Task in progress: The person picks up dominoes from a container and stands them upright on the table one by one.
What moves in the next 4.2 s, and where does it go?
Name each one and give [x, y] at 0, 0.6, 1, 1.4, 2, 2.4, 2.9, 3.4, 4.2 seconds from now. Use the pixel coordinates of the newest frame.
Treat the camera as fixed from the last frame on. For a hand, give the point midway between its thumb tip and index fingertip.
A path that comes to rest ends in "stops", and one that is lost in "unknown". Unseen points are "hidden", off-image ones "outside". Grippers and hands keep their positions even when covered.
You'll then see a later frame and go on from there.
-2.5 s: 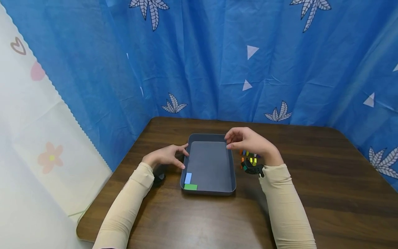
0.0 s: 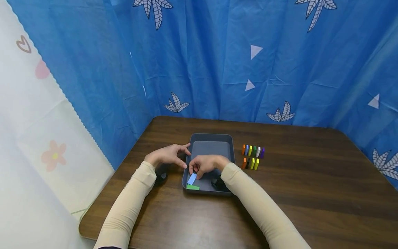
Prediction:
light blue domino: [192, 178] [192, 179] [194, 176] [198, 166] [208, 159] [220, 151] [239, 145] [260, 148] [264, 158]
right hand: [193, 179] [194, 178] [196, 176] [201, 168] [211, 159] [223, 151] [242, 144] [263, 144] [267, 158]

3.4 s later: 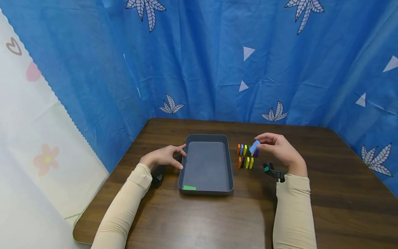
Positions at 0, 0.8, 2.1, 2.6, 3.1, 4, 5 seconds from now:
light blue domino: [254, 147] [259, 157] [255, 163] stops
right hand: [257, 143] [261, 157] [258, 161] [243, 147] [199, 163] [188, 191] [192, 192]

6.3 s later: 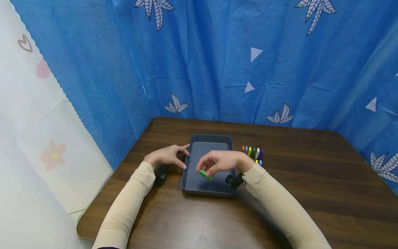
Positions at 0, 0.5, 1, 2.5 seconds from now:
light green domino: [205, 175] [224, 159] [245, 152] [264, 164]
right hand: [201, 176] [221, 159] [245, 152] [266, 165]

